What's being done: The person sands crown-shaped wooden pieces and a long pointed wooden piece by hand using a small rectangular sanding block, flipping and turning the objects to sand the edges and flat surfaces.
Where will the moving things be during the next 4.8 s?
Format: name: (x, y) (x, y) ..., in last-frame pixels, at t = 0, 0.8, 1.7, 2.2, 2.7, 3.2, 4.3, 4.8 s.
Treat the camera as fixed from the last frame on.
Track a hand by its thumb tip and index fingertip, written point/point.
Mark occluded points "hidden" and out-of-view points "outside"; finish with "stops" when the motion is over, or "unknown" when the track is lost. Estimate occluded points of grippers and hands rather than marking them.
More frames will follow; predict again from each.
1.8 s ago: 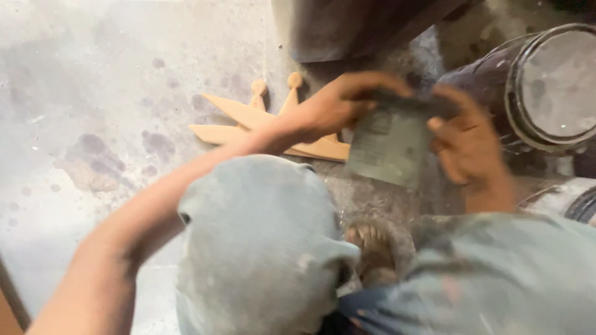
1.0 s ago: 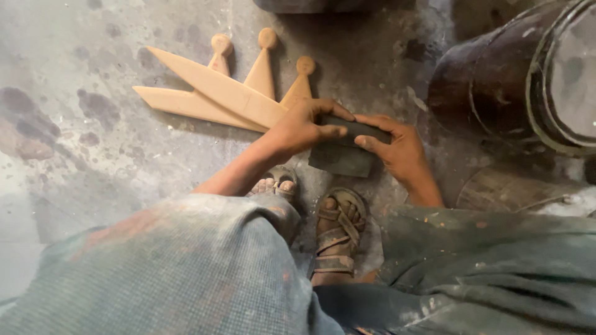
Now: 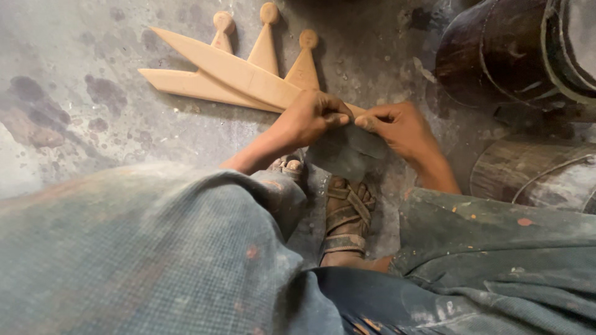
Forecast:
dark folded sandpaper: (348, 149) (340, 155) (342, 145) (343, 147) (342, 148) (352, 107) (381, 96) (385, 84)
left hand: (346, 117)/(346, 120) (343, 120)/(337, 123) (341, 120)/(342, 116) (332, 109)/(338, 107) (338, 115)/(337, 115) (340, 79)/(357, 65) (348, 90)/(365, 62) (352, 89)/(361, 79)
right hand: (360, 120)/(357, 119) (359, 132)/(355, 130) (369, 125)/(366, 123) (359, 124)/(355, 124) (360, 121)/(357, 122) (390, 90)/(385, 93) (417, 99)/(418, 69) (395, 114)/(406, 101)

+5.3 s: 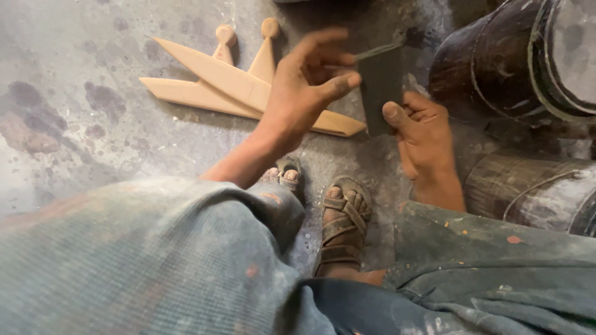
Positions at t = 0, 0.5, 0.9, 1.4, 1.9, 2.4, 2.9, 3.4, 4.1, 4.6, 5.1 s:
dark folded sandpaper: (382, 88) (366, 123) (361, 138) (336, 139) (396, 126) (434, 115) (376, 96) (245, 105) (225, 94) (158, 40) (176, 30)
long pointed wooden piece: (255, 93) (255, 93) (255, 93) (255, 93) (253, 94) (326, 105) (341, 151) (179, 128) (136, 177) (146, 149) (170, 113)
left hand: (357, 93)/(361, 57) (354, 110)/(357, 104) (351, 124)/(359, 117) (337, 108)/(335, 108) (306, 133)/(318, 100) (363, 89)/(355, 56) (352, 96)/(363, 94) (193, 66)/(207, 57) (196, 104)/(203, 70) (188, 85)/(191, 53) (151, 49)/(169, 29)
right hand: (386, 108)/(378, 98) (390, 112)/(380, 109) (392, 108)/(384, 122) (332, 162)/(362, 109) (396, 140)/(403, 121) (412, 132)/(457, 94) (365, 96)/(367, 51) (253, 111)/(211, 88) (235, 90)/(176, 65) (176, 56)/(117, 36) (179, 61)/(123, 32)

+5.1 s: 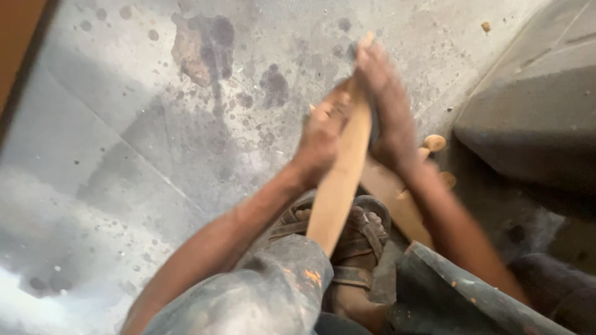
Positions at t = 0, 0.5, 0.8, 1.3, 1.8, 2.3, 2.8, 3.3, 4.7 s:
dark folded sandpaper: (372, 107) (360, 129) (336, 177) (328, 147) (343, 115) (359, 130) (342, 161) (368, 139) (303, 87)
long pointed wooden piece: (346, 163) (340, 152) (309, 115) (313, 112) (328, 142) (344, 160) (331, 147) (339, 173) hidden
left hand: (339, 94)/(349, 87) (327, 73)/(344, 73) (291, 44)/(307, 44) (289, 47)/(301, 47) (312, 67)/(324, 58) (327, 84)/(331, 66) (318, 86)/(338, 65) (346, 115)/(355, 96) (326, 115)/(328, 79)
right hand: (343, 114)/(349, 80) (353, 148)/(346, 114) (343, 206)/(327, 180) (336, 191)/(324, 152) (343, 156)/(340, 122) (353, 160)/(340, 134) (338, 175)/(337, 147) (368, 148)/(359, 120) (296, 117)/(306, 58)

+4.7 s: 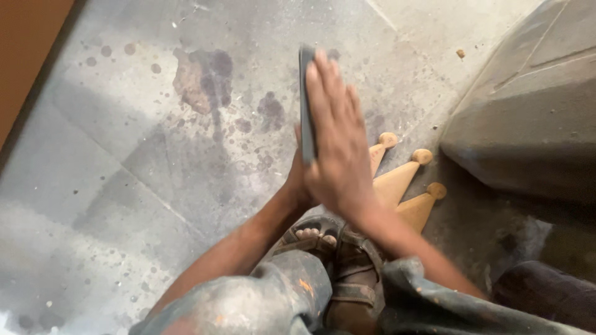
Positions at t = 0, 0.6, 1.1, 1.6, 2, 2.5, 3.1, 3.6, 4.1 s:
dark folded sandpaper: (310, 107) (292, 157) (345, 192) (360, 203) (316, 169) (314, 180) (371, 228) (347, 207) (372, 211)
long pointed wooden piece: hidden (318, 141) (282, 134) (285, 137) (299, 132) (300, 138) (296, 153) (294, 146) (291, 151)
left hand: (331, 132)/(333, 100) (281, 111)/(303, 112) (248, 118)/(261, 114) (251, 122)/(263, 117) (277, 122)/(278, 111) (291, 133)/(278, 106) (279, 138)/(264, 119) (277, 134)/(268, 116) (219, 104)/(254, 107)
right hand: (304, 134)/(313, 81) (310, 180)/(303, 130) (336, 202)/(346, 166) (347, 214)/(359, 180) (314, 192)/(311, 156) (314, 184)/(322, 141) (366, 238)/(372, 201) (340, 224)/(346, 184) (355, 231)/(355, 194)

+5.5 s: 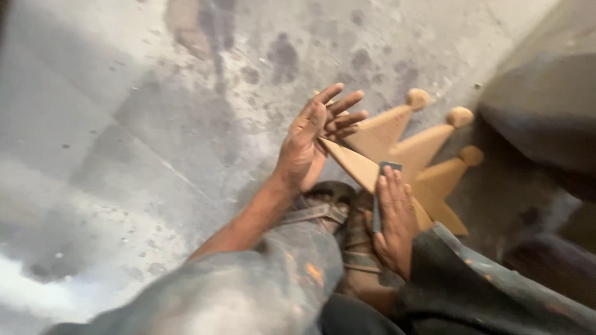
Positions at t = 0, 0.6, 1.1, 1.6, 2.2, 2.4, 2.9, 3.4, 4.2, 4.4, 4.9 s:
dark folded sandpaper: (384, 191) (355, 198) (299, 147) (333, 68) (322, 123) (357, 114) (330, 73) (338, 24) (312, 70) (331, 38) outside
long pointed wooden piece: (374, 181) (377, 201) (308, 100) (304, 101) outside outside outside outside outside outside outside
left hand: (313, 105)/(336, 86) (311, 195)/(305, 208) (269, 155)/(285, 147) (249, 149)/(278, 145) (283, 132)/(302, 112) (300, 110)/(291, 91) (313, 90)/(307, 77) (311, 90)/(303, 77) (308, 87)/(303, 84) (311, 91)/(303, 90) (311, 89)/(303, 89)
right hand: (369, 213)/(381, 177) (364, 216)/(351, 185) (340, 148)/(296, 124) (337, 94)/(324, 39) (332, 138)/(309, 105) (371, 131)/(352, 91) (328, 98)/(319, 55) (330, 47)/outside (313, 88)/(306, 48) (329, 60)/(321, 16) outside

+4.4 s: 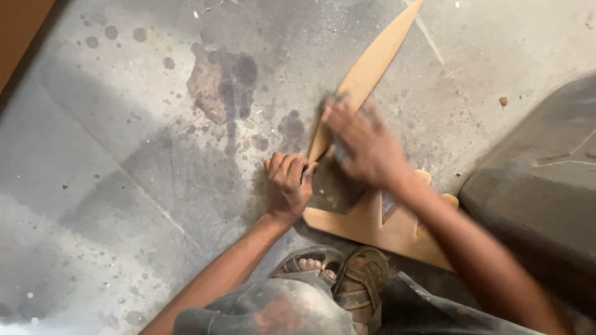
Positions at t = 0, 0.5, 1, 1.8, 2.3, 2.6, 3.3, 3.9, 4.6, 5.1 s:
dark folded sandpaper: (337, 126) (380, 67) (344, 112) (328, 169) (457, 261) (479, 272) (367, 255) (348, 259) (338, 253) (335, 264)
long pointed wooden piece: (361, 79) (360, 79) (356, 70) (359, 80) (318, 183) stops
crown-shaped wooden piece: (398, 231) (398, 231) (398, 231) (398, 231) (405, 234) (384, 223) (283, 209) (280, 213) stops
left hand: (314, 167)/(307, 167) (314, 166)/(307, 166) (315, 165)/(309, 163) (315, 168)/(308, 166) (373, 242)/(388, 212) (348, 225)/(371, 217) (335, 204)/(330, 185) (328, 195)/(325, 188) (325, 196)/(324, 189) (321, 194)/(321, 181)
right hand: (334, 144)/(330, 105) (369, 74)/(385, 38) (338, 124)/(344, 86) (322, 191)/(321, 156) (457, 272)/(479, 250) (474, 284)/(486, 264) (356, 270)/(359, 239) (350, 282)/(349, 247) (331, 275)/(337, 241) (339, 284)/(343, 248)

